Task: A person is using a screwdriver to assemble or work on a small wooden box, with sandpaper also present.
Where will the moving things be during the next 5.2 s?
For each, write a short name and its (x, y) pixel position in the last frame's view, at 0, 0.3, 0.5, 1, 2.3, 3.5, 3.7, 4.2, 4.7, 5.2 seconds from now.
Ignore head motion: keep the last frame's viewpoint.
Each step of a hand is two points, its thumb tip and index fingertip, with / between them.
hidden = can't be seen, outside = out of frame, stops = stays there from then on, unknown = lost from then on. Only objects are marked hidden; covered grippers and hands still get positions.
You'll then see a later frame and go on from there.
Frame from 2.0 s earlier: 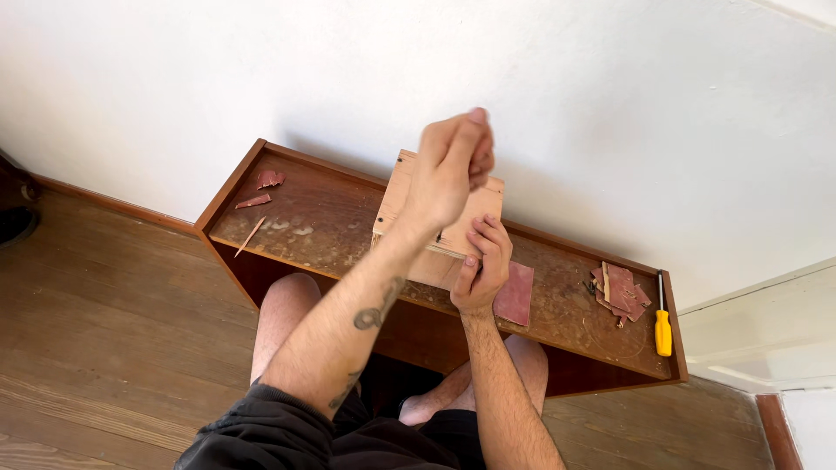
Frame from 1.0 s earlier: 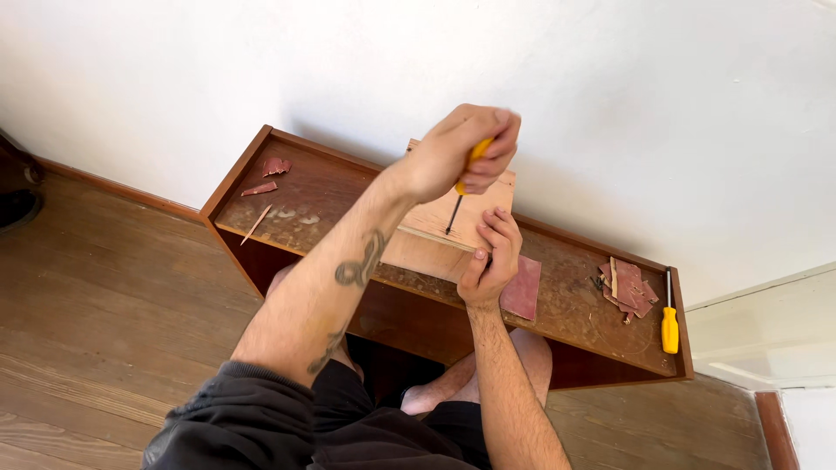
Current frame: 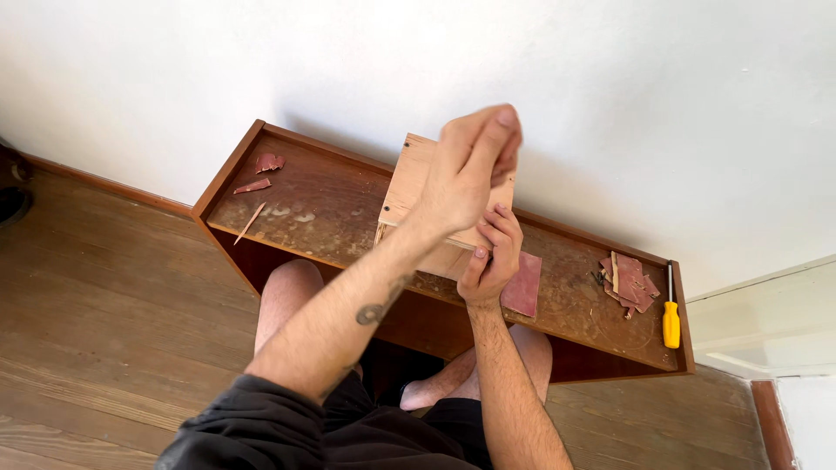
left hand: (491, 97)/(502, 150) (521, 137)/(476, 167) (524, 106)/(514, 158) (526, 136)/(486, 174) (495, 123)/(460, 165) (463, 119)/(478, 160) (484, 120)/(482, 170) (484, 111)/(480, 159) (455, 99)/(475, 138) (507, 148)/(468, 178)

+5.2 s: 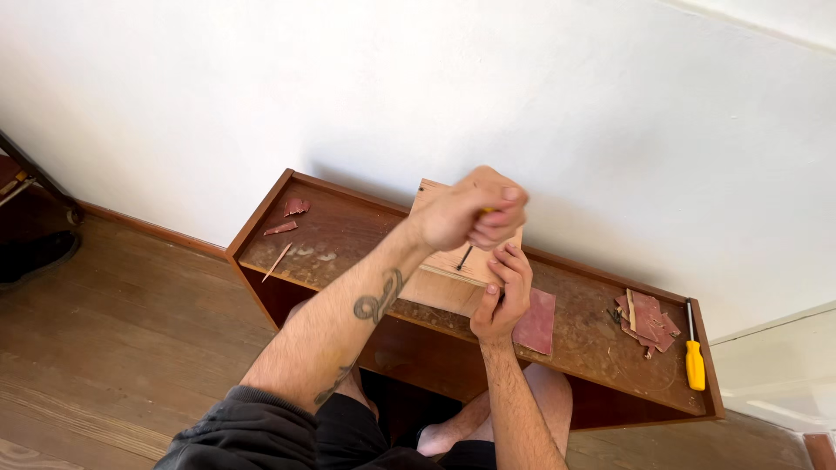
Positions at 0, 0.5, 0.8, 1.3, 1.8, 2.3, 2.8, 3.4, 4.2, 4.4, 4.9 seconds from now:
left hand: (516, 193)/(482, 220) (488, 150)/(503, 188) (520, 168)/(503, 212) (534, 184)/(526, 229) (526, 171)/(509, 213) (518, 173)/(527, 208) (513, 183)/(487, 218) (530, 174)/(528, 221) (510, 172)/(523, 203) (485, 152)/(493, 195) (531, 175)/(513, 215)

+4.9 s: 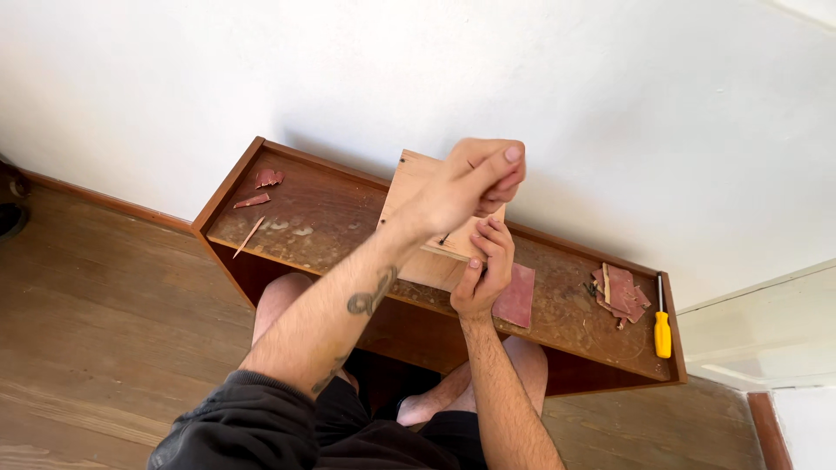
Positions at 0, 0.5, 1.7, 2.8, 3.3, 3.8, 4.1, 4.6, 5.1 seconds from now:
yellow-handled screwdriver: (470, 202) (470, 199) hidden (477, 193) hidden hidden hidden (473, 244) (504, 326)
left hand: (517, 143)/(497, 185) (504, 134)/(496, 179) (507, 155)/(494, 198) (511, 137)/(504, 177) (489, 122)/(495, 162) (501, 125)/(502, 165) (491, 126)/(495, 164) (514, 198)/(494, 235) (494, 388)/(499, 395)
right hand: (479, 257)/(471, 237) (479, 255)/(472, 237) (480, 255)/(473, 235) (480, 256)/(471, 236) (480, 257)/(471, 237) (478, 257)/(470, 238) (479, 257)/(471, 238) (466, 271)/(465, 242) (506, 335)/(488, 319)

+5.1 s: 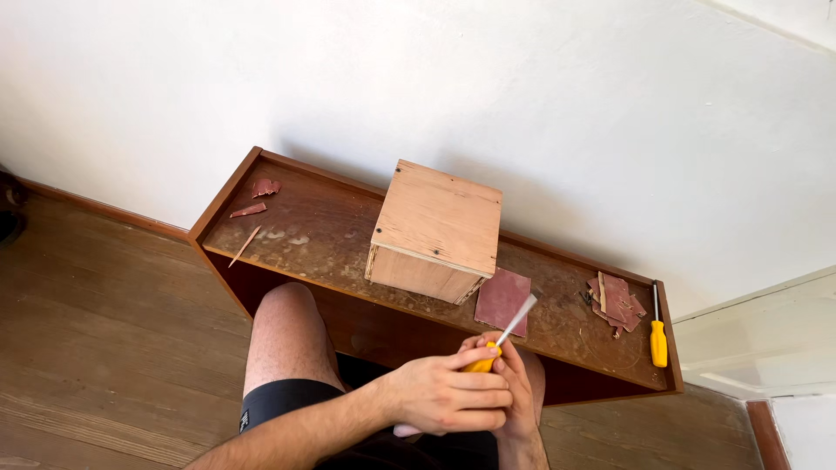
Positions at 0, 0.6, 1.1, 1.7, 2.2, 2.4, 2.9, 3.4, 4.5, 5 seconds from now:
small wooden box: (435, 232) (433, 236) (423, 248) (433, 238) (437, 235) (437, 235) (437, 235) (437, 237) hidden (432, 238)
yellow-handled screwdriver: (496, 345) (518, 220) (527, 270) (514, 291) (631, 341) (611, 317) (605, 299) (490, 276) (485, 293) (534, 253)
left hand: (486, 408)/(492, 415) (404, 313)/(392, 279) (373, 252)/(357, 205) (382, 203)/(384, 176) (438, 257)/(439, 222) (439, 256)/(438, 221) (436, 254)/(437, 218) (411, 245)/(440, 206) unknown
right hand: (499, 353)/(481, 337) (505, 221)/(499, 206) (501, 271)/(499, 263) (478, 288)/(488, 281) (602, 332)/(606, 328) (590, 319)/(597, 314) (591, 301)/(600, 299) (483, 274)/(477, 268) (472, 277)/(464, 272) (546, 287)/(563, 236)

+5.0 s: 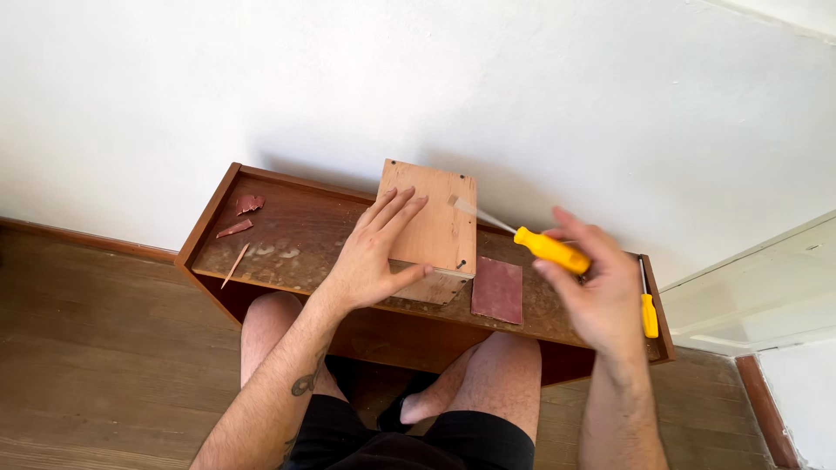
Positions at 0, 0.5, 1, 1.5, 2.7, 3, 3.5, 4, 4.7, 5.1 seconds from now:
yellow-handled screwdriver: (522, 236) (516, 230) (515, 222) (517, 224) (511, 221) (510, 221) (511, 221) (510, 219) (511, 220) (499, 219)
left hand: (424, 264)/(424, 200) (418, 281)/(410, 231) (417, 273)/(405, 228) stops
right hand: (537, 267)/(549, 217) (538, 223)/(567, 176) (538, 214)/(567, 167) (539, 215)/(569, 167) (530, 213)/(557, 165) (529, 212)/(557, 164) (529, 212)/(557, 163) (527, 212)/(556, 162) (528, 211)/(557, 162) (533, 202)/(533, 163)

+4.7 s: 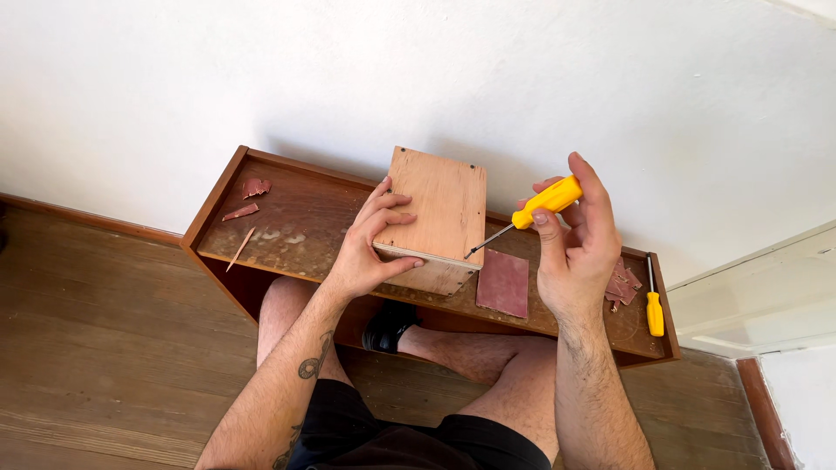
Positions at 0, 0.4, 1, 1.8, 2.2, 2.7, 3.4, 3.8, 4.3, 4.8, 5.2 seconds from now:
yellow-handled screwdriver: (525, 217) (514, 215) (505, 206) (508, 219) (496, 214) (503, 209) (514, 204) (523, 213) (514, 214) (514, 210) (507, 215)
right hand: (543, 208)/(575, 158) (550, 199)/(551, 159) (501, 178)/(509, 133) (483, 195)/(507, 165) (488, 205)/(485, 164) (500, 206)/(506, 204) (441, 268)/(466, 231) (442, 267)/(475, 231) (443, 272)/(476, 232) (440, 275)/(478, 230) (441, 268)/(483, 231)

